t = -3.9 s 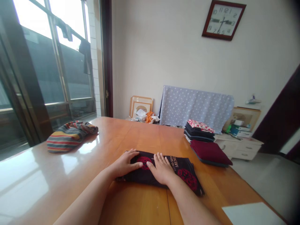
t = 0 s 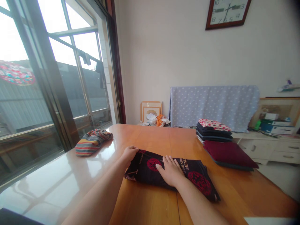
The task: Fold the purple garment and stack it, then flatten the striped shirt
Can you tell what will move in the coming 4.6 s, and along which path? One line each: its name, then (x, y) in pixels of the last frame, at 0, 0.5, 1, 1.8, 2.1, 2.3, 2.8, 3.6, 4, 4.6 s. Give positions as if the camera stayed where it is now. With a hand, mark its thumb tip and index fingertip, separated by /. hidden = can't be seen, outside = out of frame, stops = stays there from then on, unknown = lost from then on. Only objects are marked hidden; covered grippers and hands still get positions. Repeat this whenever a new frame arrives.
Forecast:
purple garment with red flower print: (170, 173) (170, 173) (171, 173) (167, 172) (166, 172) (166, 171) (168, 171) (165, 172) (164, 171) (162, 170)
left hand: (139, 149)/(139, 152) (139, 147)/(140, 148) (153, 162)/(151, 156) (155, 164)/(151, 155) unknown
right hand: (158, 164)/(164, 157) (157, 164)/(164, 157) (158, 164)/(164, 157) (160, 159)/(166, 156) (159, 163)/(167, 157) (172, 167)/(178, 159) (187, 170)/(195, 163) (161, 170)/(168, 161) (197, 163)/(200, 169) (192, 175)/(201, 173)

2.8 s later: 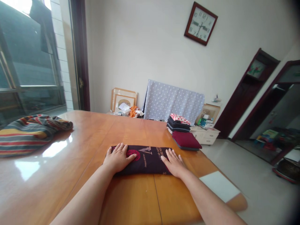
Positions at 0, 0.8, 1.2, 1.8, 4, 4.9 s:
purple garment with red flower print: (145, 160) (143, 161) (143, 160) (141, 159) (131, 160) (121, 160)
left hand: (135, 155)/(128, 147) (135, 156)/(128, 147) (135, 153)/(130, 146) (145, 163)/(144, 155) (122, 147)/(124, 144) (107, 134)/(121, 144)
right hand: (162, 157)/(167, 150) (141, 160)/(146, 151) (170, 150)/(172, 154) (166, 160)/(172, 157) (136, 145)/(139, 145) (110, 156)/(112, 151)

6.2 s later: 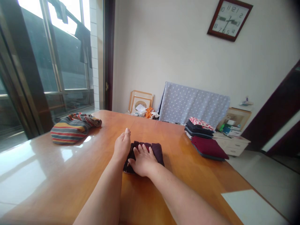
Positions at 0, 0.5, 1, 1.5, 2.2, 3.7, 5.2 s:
purple garment with red flower print: (144, 157) (148, 159) (148, 160) (147, 160) (149, 159) (150, 158) (171, 165)
left hand: (129, 130)/(133, 133) (147, 140)/(149, 144) (147, 152)/(145, 146) (147, 153)/(144, 146) (147, 153)/(146, 148) (141, 145)/(136, 148) (162, 149)/(157, 144)
right hand: (128, 160)/(134, 149) (153, 139)/(150, 143) (149, 151)/(153, 146) (150, 153)/(154, 146) (152, 152)/(154, 146) (175, 147)/(174, 154) (175, 152)/(178, 157)

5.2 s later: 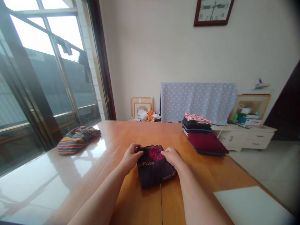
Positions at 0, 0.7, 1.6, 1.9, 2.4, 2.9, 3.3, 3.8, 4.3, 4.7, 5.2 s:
purple garment with red flower print: (156, 165) (154, 165) (151, 166) (153, 165) (156, 166) (156, 165) (151, 165) (154, 165) (154, 166) (145, 162) (146, 163)
left hand: (144, 151)/(142, 146) (140, 153)/(138, 148) (139, 151)/(142, 150) (143, 154)/(145, 153) (145, 158)/(146, 154) (145, 157)/(146, 154) (137, 147)/(141, 149) (138, 152)/(132, 161) (140, 153)/(138, 153) (132, 150)/(135, 145) (134, 149)/(136, 144)
right hand: (162, 152)/(166, 157) (143, 161)/(143, 153) (140, 166)/(142, 154) (155, 146)/(153, 147) (165, 148)/(167, 156) (168, 147)/(169, 154) (156, 148)/(158, 153) (160, 153)/(165, 153) (158, 153)/(161, 155) (154, 148)/(153, 147) (153, 153)/(150, 152)

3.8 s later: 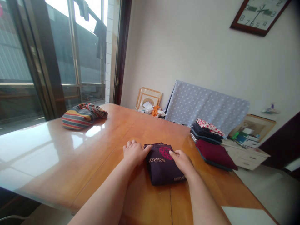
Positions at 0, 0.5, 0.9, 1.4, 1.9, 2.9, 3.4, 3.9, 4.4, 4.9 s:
purple garment with red flower print: (164, 163) (165, 164) (160, 160) (160, 161) (169, 152) (161, 149) (160, 151) (162, 167) (163, 172) (164, 158)
left hand: (152, 146)/(142, 153) (154, 148)/(151, 147) (149, 143)/(152, 138) (149, 142)/(150, 137) (154, 136)/(164, 147) (153, 144)/(155, 146) (156, 145)/(156, 146) (159, 152)/(161, 149) (160, 159)/(165, 156) (149, 136)/(154, 141)
right hand: (171, 152)/(174, 153) (170, 152)/(170, 154) (172, 147)/(168, 145) (171, 152)/(166, 149) (178, 146)/(171, 147) (179, 149)/(175, 146) (177, 148)/(176, 148) (191, 141)/(174, 148) (186, 144)/(170, 156) (176, 151)/(173, 150)

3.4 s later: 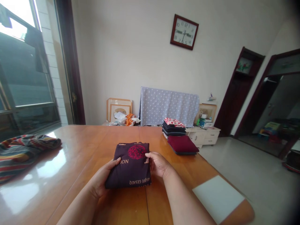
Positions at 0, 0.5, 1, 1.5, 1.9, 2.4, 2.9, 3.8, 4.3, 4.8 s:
purple garment with red flower print: (130, 165) (131, 183) (131, 189) (134, 171) (134, 169) (136, 169) (136, 168) (130, 173) (130, 171) (132, 170)
left hand: (123, 161)/(125, 162) (124, 170)/(129, 164) (125, 177)/(133, 170) (113, 154)/(121, 157) (119, 157)/(120, 156) (131, 165)/(132, 158) (135, 174)/(141, 169) (129, 166)/(132, 169) (129, 168)/(132, 171) (132, 175)/(140, 170)
right hand: (145, 155)/(145, 156) (156, 144)/(142, 157) (151, 149)/(138, 167) (145, 159)/(143, 159) (144, 159)/(142, 161) (148, 155)/(148, 154) (147, 151)/(148, 151) (134, 162)/(138, 168) (134, 185)/(137, 179) (142, 183)/(141, 179)

